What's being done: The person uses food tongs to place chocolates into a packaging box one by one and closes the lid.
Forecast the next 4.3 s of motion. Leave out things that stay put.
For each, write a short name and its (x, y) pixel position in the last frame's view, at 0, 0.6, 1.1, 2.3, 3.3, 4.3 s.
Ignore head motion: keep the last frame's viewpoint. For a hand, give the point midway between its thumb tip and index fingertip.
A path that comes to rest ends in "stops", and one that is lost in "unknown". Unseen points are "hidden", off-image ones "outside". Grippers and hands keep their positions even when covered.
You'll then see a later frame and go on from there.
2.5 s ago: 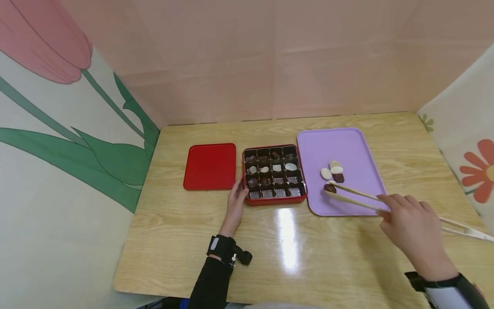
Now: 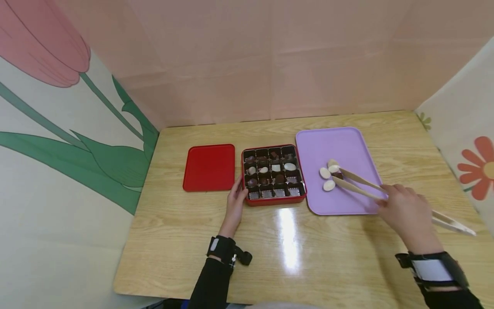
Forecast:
wooden food tongs: (401, 203) (406, 201) (364, 190) (367, 192) (394, 211) (374, 199)
square dark chocolate: (337, 175) (340, 174) (301, 173) (291, 179) stops
rounded white chocolate: (329, 185) (329, 185) (329, 185) (329, 185) (332, 182) (302, 178)
right hand: (392, 195) (394, 191) (357, 184) (359, 186) (384, 202) (362, 192)

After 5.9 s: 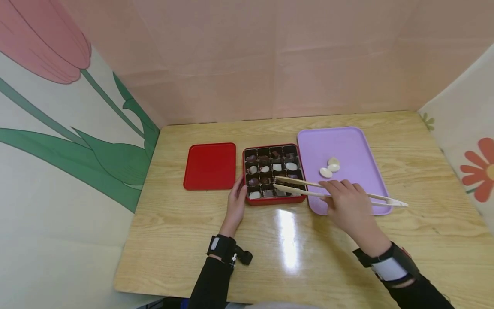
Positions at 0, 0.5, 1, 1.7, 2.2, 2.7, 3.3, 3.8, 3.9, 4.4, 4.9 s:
wooden food tongs: (340, 193) (389, 197) (387, 193) (373, 196) (333, 184) (324, 183) (340, 182) (332, 186) (325, 187) (360, 184) (395, 185)
oval white chocolate: (326, 173) (326, 173) (325, 172) (301, 182) (273, 187) (267, 188) stops
right hand: (335, 190) (381, 189) (379, 187) (361, 190) (326, 186) (319, 184) (332, 182) (326, 185) (322, 186) (351, 179) (386, 179)

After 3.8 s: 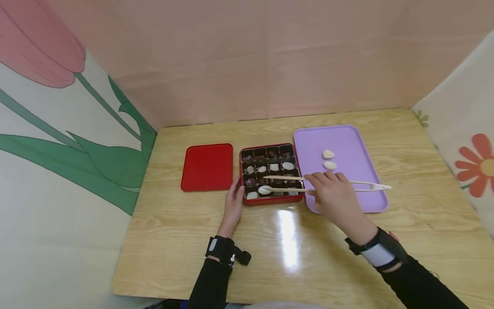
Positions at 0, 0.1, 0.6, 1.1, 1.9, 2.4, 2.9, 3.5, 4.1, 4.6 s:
wooden food tongs: (327, 185) (321, 186) (355, 182) (390, 183) (363, 183) (337, 185) (337, 184) (385, 166) (377, 173) (366, 182)
teardrop white chocolate: (330, 165) (330, 165) (330, 165) (330, 165) (294, 177) (278, 188) (278, 192) stops
heart-shaped white chocolate: (328, 154) (328, 154) (328, 154) (328, 154) (328, 154) (328, 154) (328, 154) (328, 154) (314, 162) (299, 181)
right hand: (322, 184) (318, 185) (346, 177) (382, 176) (353, 180) (330, 186) (331, 184) (377, 162) (369, 170) (355, 181)

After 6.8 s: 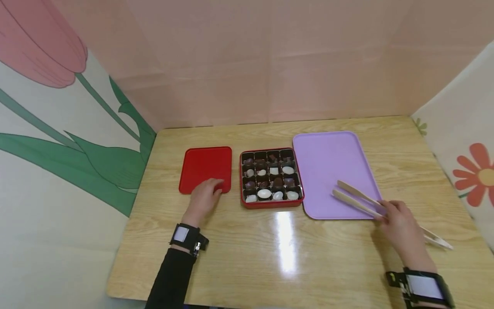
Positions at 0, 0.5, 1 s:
left hand: (237, 187) (226, 189) unknown

